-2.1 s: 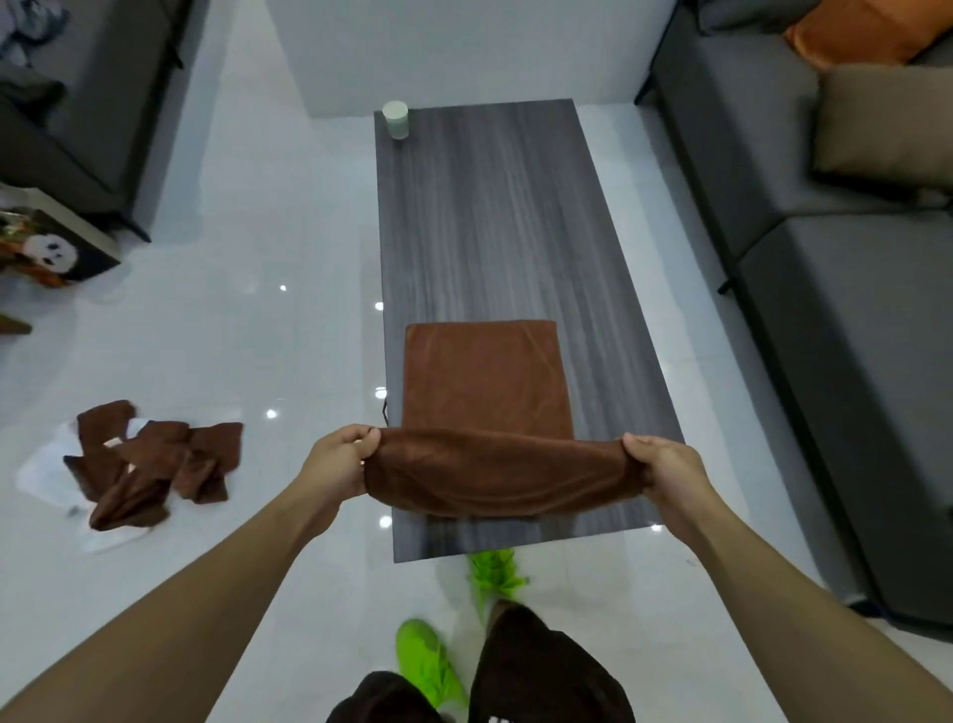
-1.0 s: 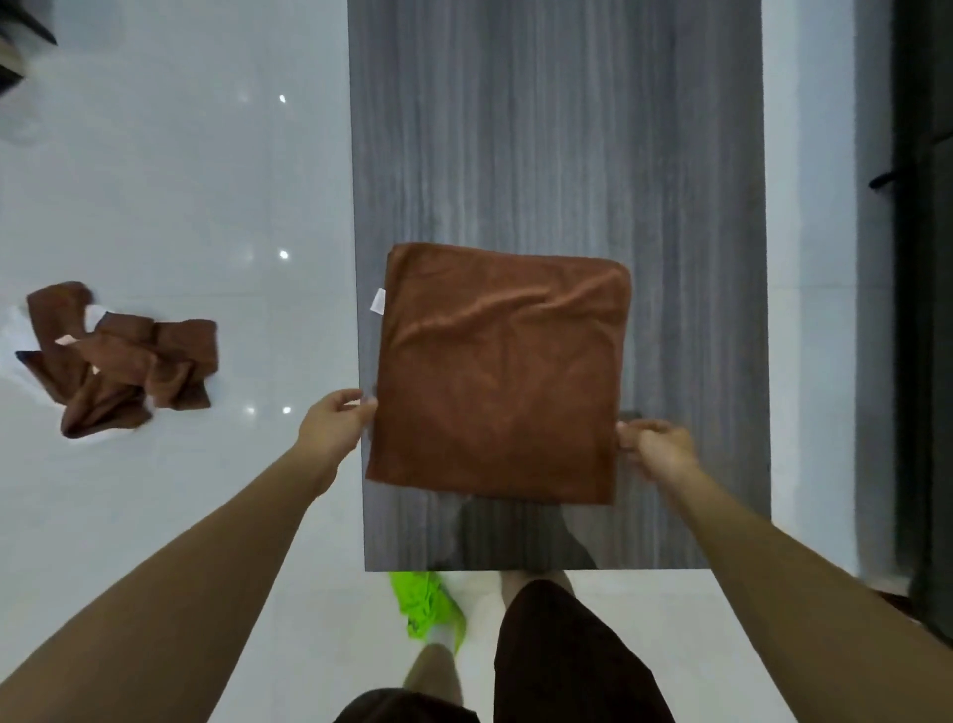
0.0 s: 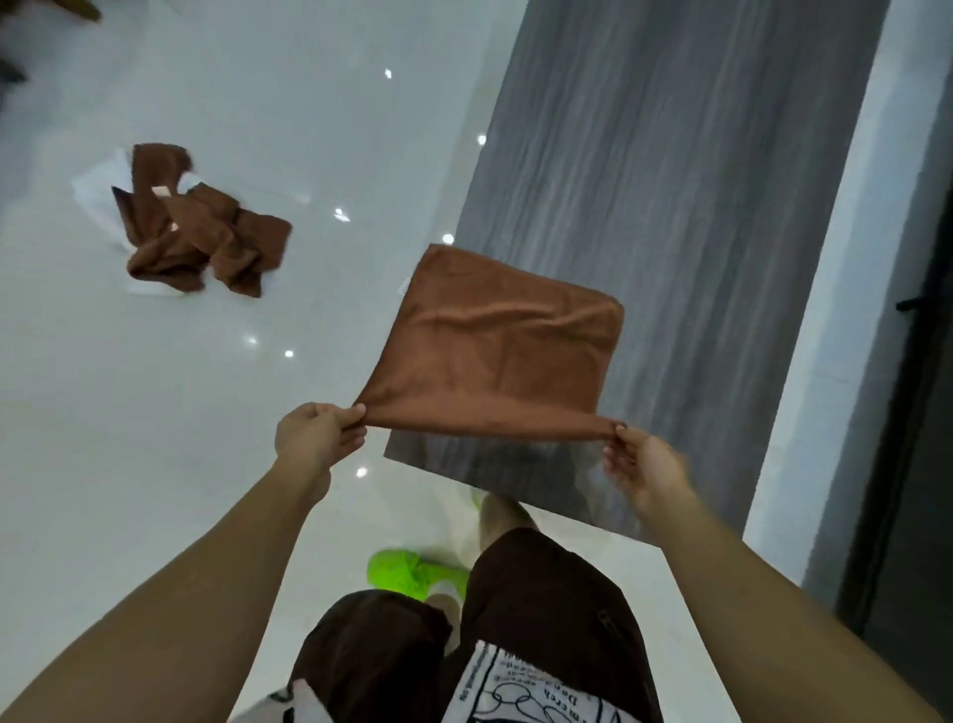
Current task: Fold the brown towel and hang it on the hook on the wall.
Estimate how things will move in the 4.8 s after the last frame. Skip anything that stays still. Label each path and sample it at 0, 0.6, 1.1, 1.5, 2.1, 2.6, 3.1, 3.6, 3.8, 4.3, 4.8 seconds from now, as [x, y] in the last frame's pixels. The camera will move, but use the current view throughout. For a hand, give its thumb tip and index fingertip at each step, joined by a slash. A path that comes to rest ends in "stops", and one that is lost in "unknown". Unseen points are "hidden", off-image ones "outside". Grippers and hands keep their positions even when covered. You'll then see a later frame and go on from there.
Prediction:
brown towel: [499, 350] outside outside hidden hidden hidden hidden hidden hidden hidden hidden
left hand: [364, 408]/[345, 414] outside outside unknown
right hand: [614, 435]/[612, 431] [75, 581]/[77, 558] outside unknown

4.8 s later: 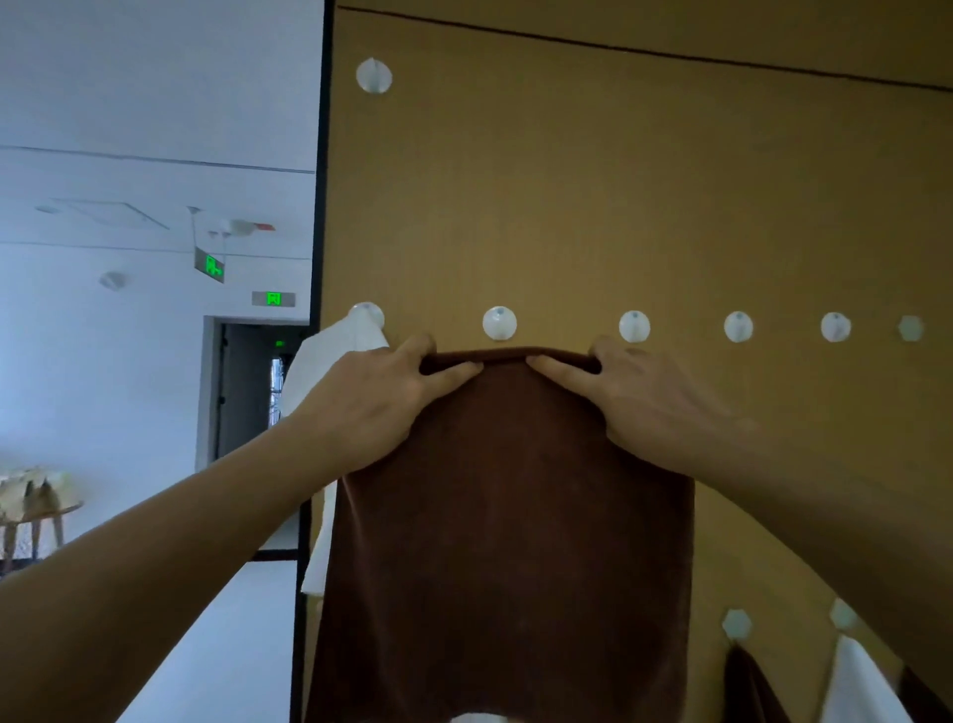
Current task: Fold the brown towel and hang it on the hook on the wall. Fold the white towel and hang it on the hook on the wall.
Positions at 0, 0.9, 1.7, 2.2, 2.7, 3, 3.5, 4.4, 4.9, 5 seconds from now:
brown towel: [509, 537] [508, 442] [507, 469] [481, 446] [529, 493] [529, 493] hidden hidden hidden hidden
left hand: [417, 388]/[480, 347] [465, 344]/[484, 321] [503, 362]/[516, 388] [504, 511]/[500, 498] outside/[760, 652] unknown
right hand: [599, 386]/[535, 337] [555, 354]/[511, 321] [522, 371]/[510, 383] [505, 499]/[534, 461] outside/[844, 705] unknown

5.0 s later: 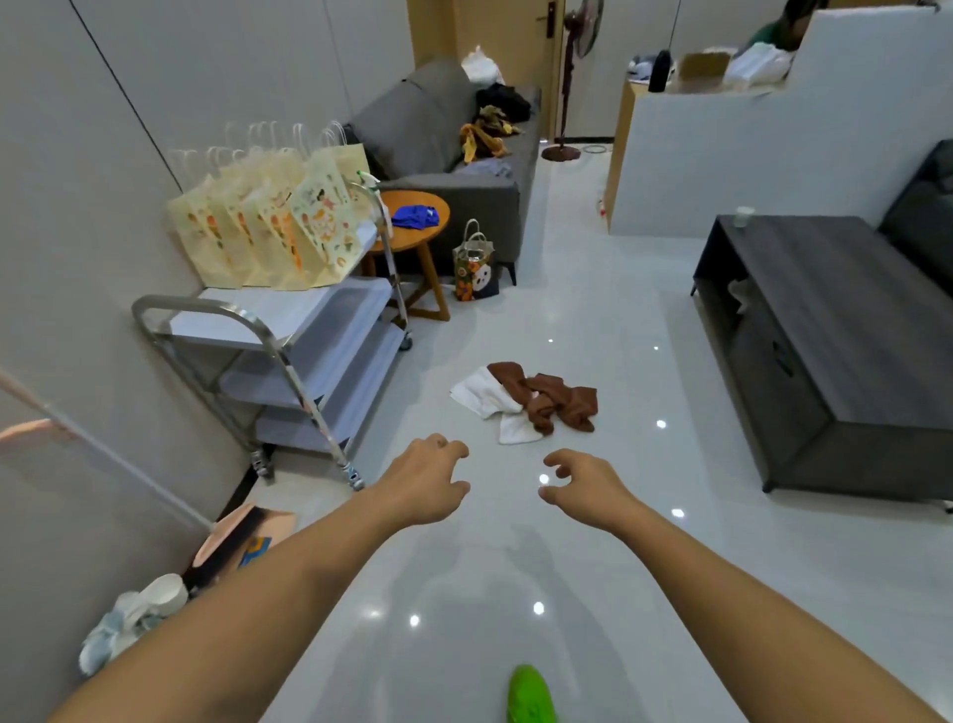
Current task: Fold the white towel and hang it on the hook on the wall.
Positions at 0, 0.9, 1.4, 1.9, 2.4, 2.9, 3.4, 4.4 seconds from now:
white towel: [517, 426] [517, 426] [517, 426] [517, 426] [517, 426] [512, 417] [502, 374] [602, 183]
left hand: [467, 477]/[464, 444] [475, 335]/[473, 330] [474, 320]/[469, 322] [486, 345]/[481, 350] [478, 403]/[477, 405] [465, 410]/[466, 412] [481, 357]/[480, 361] [626, 161]/[618, 164]
right hand: [539, 489]/[546, 459] [519, 354]/[525, 351] [513, 337]/[516, 340] [524, 352]/[526, 358] [499, 415]/[506, 420] [506, 424]/[505, 423] [502, 381]/[502, 383] [633, 167]/[626, 170]

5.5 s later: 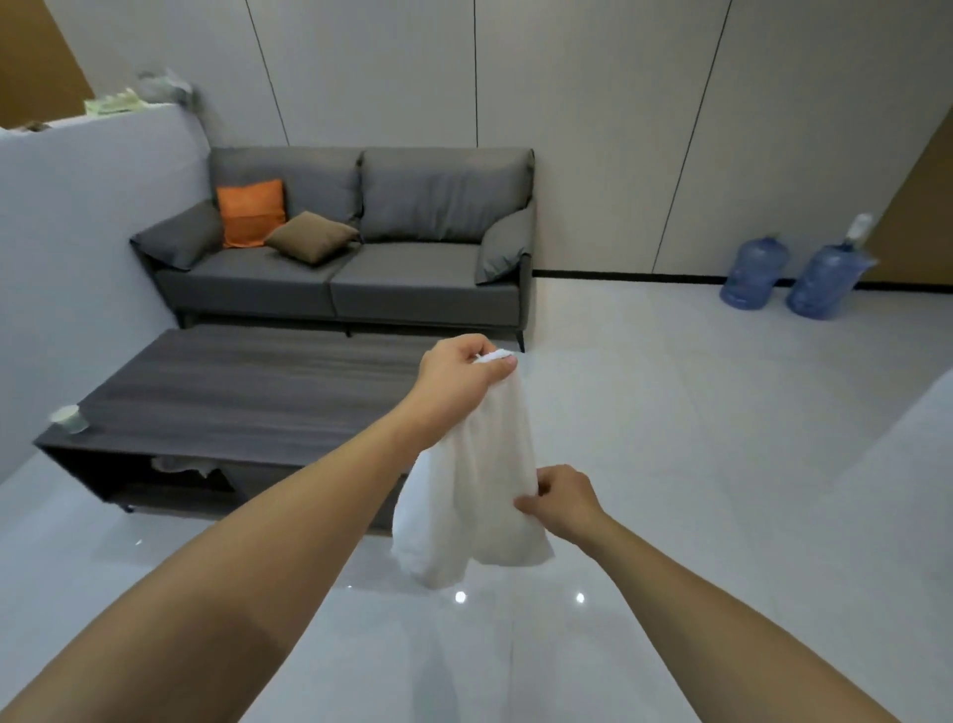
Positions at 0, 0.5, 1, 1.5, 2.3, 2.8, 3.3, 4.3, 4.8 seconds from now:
white towel: [469, 477] [600, 403] [549, 293] [490, 271] [418, 218] [356, 239] [270, 240] [350, 276] [379, 322]
left hand: [511, 355]/[493, 377] [591, 356]/[597, 329] [543, 237]/[538, 245] [495, 207]/[495, 201] [401, 173]/[403, 181] [296, 191]/[299, 198] [157, 195]/[165, 206] [311, 291]/[311, 293] [347, 342]/[352, 348]
right hand: [520, 499]/[519, 503] [579, 308]/[577, 318] [582, 295]/[593, 291] [479, 194]/[479, 192] [419, 197]/[423, 204] [405, 235]/[409, 228] [265, 159]/[270, 169] [363, 241]/[372, 249] [383, 285]/[389, 294]

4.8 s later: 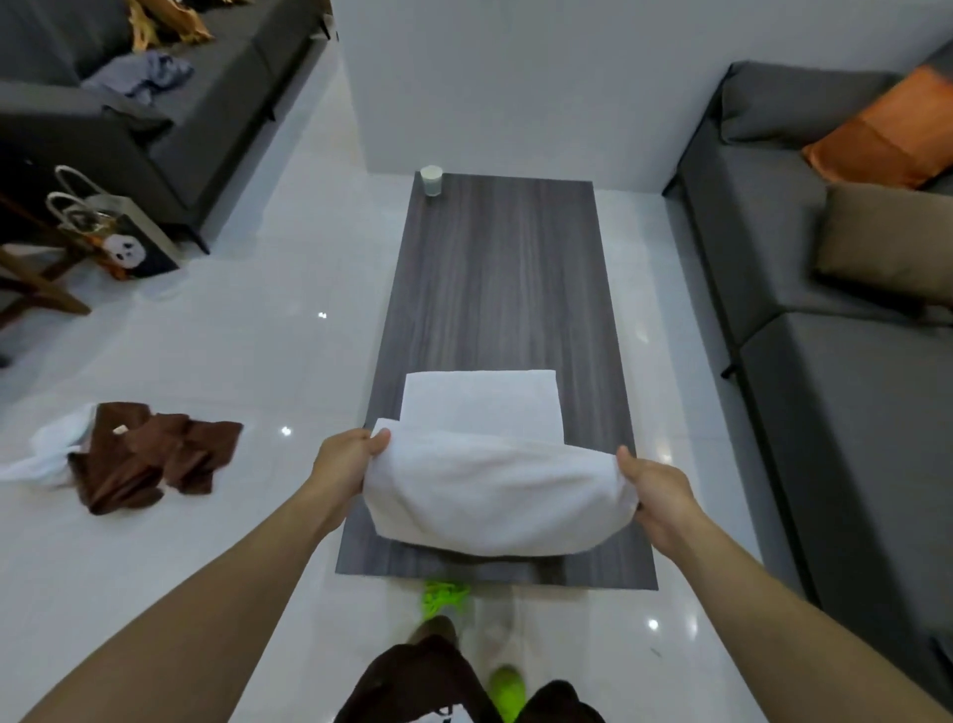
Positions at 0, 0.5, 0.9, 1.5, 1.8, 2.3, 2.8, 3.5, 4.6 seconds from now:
white towel: [491, 470] [477, 416] [479, 425] [481, 440] [482, 458] [483, 500] [365, 649] hidden hidden
left hand: [386, 432]/[390, 442] [400, 366]/[403, 376] [416, 370]/[415, 379] [393, 520]/[392, 528] [395, 549]/[390, 559] [394, 601]/[388, 605] outside unknown
right hand: [613, 448]/[611, 465] [561, 351]/[561, 369] [538, 351]/[539, 367] [561, 517]/[565, 529] [573, 541]/[575, 547] [587, 560]/[593, 566] [509, 619]/[509, 600] outside unknown

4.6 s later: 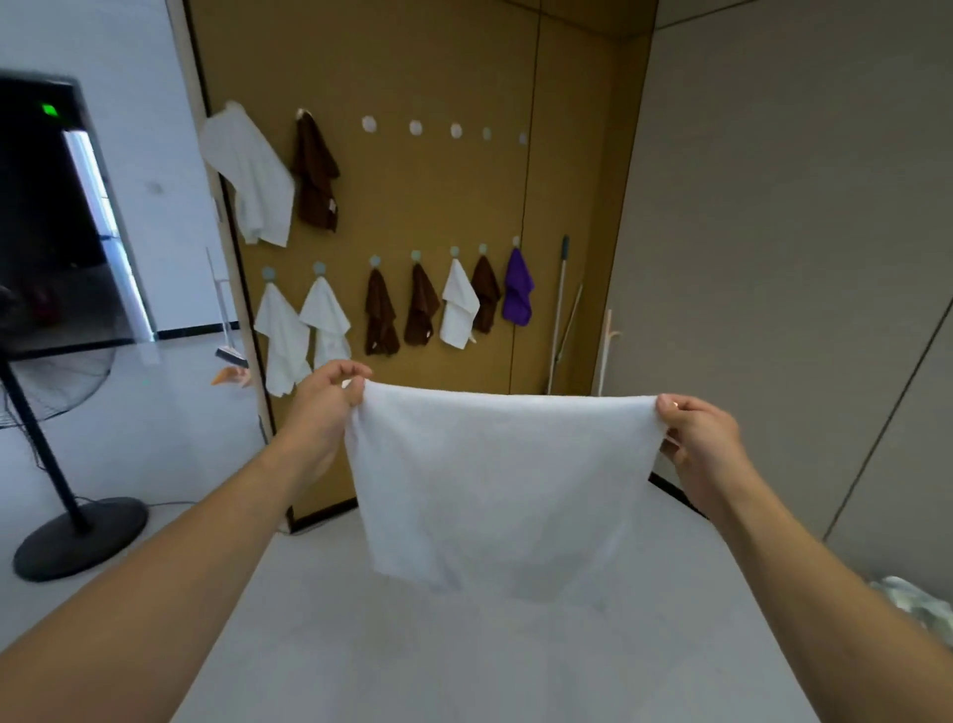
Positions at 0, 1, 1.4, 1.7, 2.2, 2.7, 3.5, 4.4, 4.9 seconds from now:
white towel: [499, 489] [439, 261] [425, 247] [420, 220] [400, 205] [375, 184] [379, 179] [388, 192] [378, 185]
left hand: [359, 376]/[372, 377] [402, 216]/[398, 217] [383, 186]/[381, 188] [382, 166]/[381, 167] [363, 165]/[378, 159] [344, 138]/[363, 124] [366, 145]/[363, 137] [377, 157]/[381, 164] [371, 180]/[362, 169]
right hand: [656, 400]/[647, 405] [479, 213]/[482, 217] [454, 187]/[455, 190] [447, 165]/[446, 168] [430, 166]/[413, 160] [403, 139]/[384, 127] [385, 142]/[377, 133] [386, 151]/[378, 157] [381, 173]/[379, 173]

